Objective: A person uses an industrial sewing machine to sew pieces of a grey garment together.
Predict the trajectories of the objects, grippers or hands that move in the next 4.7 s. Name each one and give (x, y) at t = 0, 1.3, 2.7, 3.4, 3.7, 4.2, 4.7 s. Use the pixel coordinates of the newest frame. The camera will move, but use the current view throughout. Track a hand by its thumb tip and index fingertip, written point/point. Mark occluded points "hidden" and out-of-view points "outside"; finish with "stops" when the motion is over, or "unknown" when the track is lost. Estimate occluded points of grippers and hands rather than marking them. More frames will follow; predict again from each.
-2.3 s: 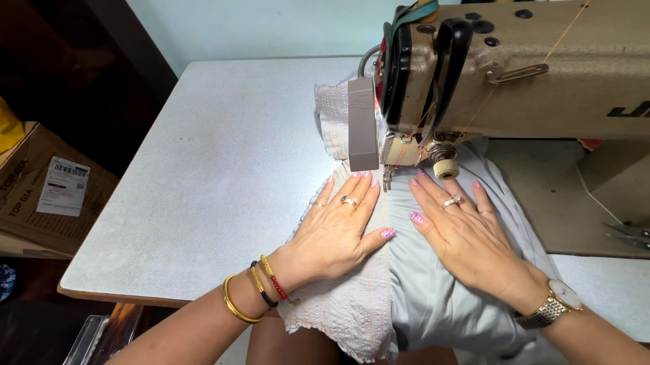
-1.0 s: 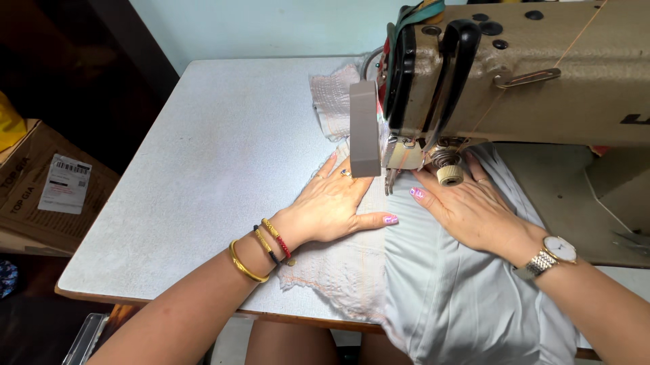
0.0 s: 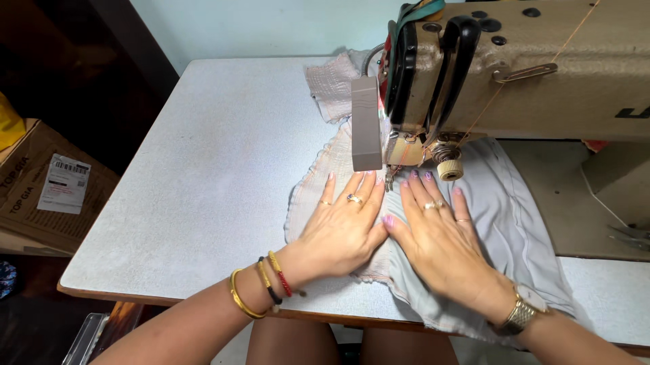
grey garment with smocked panel: (396, 208) (401, 205) (407, 181) (402, 182) (403, 176) (403, 168) (378, 140)
left hand: (389, 225)/(381, 184) (397, 225)/(384, 157) (393, 200)/(390, 142) (377, 196)/(383, 155) (378, 190)/(384, 152) (374, 174)/(377, 143) (365, 131)/(365, 112)
right hand: (389, 222)/(403, 184) (413, 193)/(414, 172) (404, 156)/(423, 173) (416, 198)/(416, 173) (418, 195)/(416, 174) (403, 161)/(421, 184) (430, 179)/(416, 175)

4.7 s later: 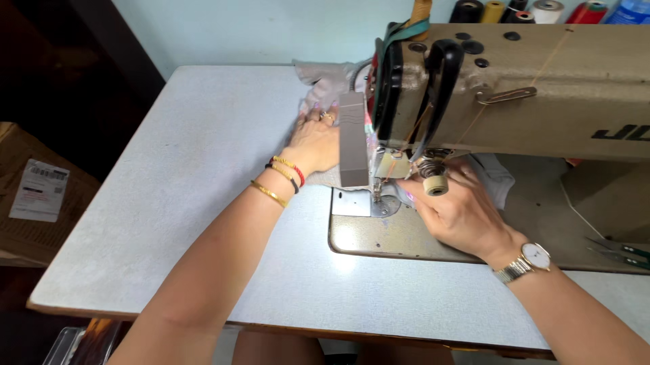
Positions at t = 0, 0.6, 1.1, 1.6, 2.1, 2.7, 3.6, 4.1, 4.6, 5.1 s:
grey garment with smocked panel: (366, 152) (254, 222) (335, 287) (350, 297) (356, 289) (355, 271) (357, 249) (357, 242) (363, 244) (361, 231)
left hand: (353, 143)/(352, 123) (336, 261)/(309, 283) (365, 270)/(360, 217) (384, 272)/(364, 203) (385, 264)/(362, 197) (381, 248)/(371, 173) (374, 217)/(372, 150) (377, 206)/(370, 154) (376, 270)/(359, 210) (368, 246)/(361, 193)
right hand: (416, 193)/(403, 188) (381, 259)/(395, 257) (422, 258)/(402, 228) (401, 268)/(403, 219) (404, 261)/(401, 212) (406, 240)/(400, 195) (403, 207)/(396, 177) (388, 188)/(405, 187) (400, 268)/(408, 221) (400, 250)/(408, 204)

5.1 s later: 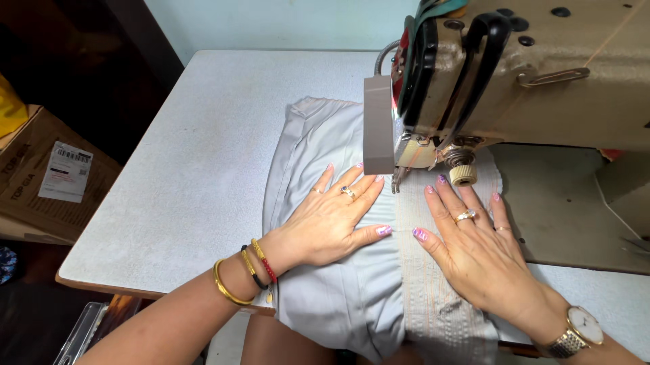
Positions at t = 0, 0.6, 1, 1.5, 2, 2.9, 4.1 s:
grey garment with smocked panel: (381, 218) (378, 222) (376, 212) (373, 205) (386, 213) (372, 217) (348, 171)
left hand: (388, 233)/(381, 179) (386, 204)/(381, 179) (386, 183)/(390, 152) (385, 167)/(387, 130) (391, 244)/(380, 193) (383, 198)/(387, 177) (379, 233)/(386, 196)
right hand: (420, 239)/(431, 192) (421, 213)/(428, 172) (421, 193)/(429, 167) (421, 173)/(430, 162) (424, 236)/(422, 191) (425, 202)/(424, 169) (421, 226)/(424, 183)

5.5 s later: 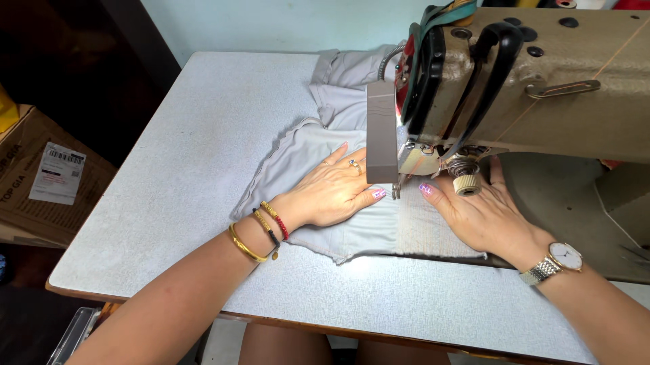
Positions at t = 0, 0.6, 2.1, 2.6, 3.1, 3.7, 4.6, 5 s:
grey garment with smocked panel: (350, 144) (348, 128) (326, 105) (319, 116) (283, 216) (395, 249) (410, 281) (423, 272)
left hand: (381, 191)/(393, 168) (380, 169)/(392, 155) (382, 144)/(390, 131) (360, 150)/(343, 131) (358, 260)/(332, 280) (380, 262)/(379, 205) (404, 254)/(381, 191) (406, 238)/(380, 182)
right hand: (424, 187)/(433, 182) (424, 166)/(437, 154) (430, 246)/(411, 222) unknown

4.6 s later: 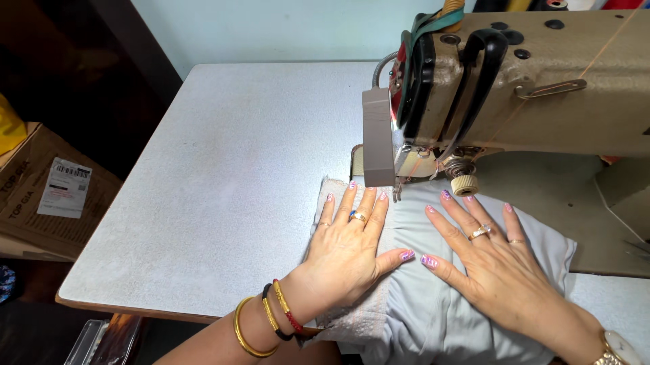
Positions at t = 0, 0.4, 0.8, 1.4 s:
grey garment with smocked panel: (416, 284) (428, 275) (429, 258) (429, 249)
left hand: (409, 257)/(383, 196) (410, 241)/(383, 187) (412, 219)/(388, 172) (412, 209)/(396, 146)
right hand: (430, 264)/(428, 212) (435, 246)/(428, 196) (439, 228)/(432, 182) (435, 204)/(443, 178)

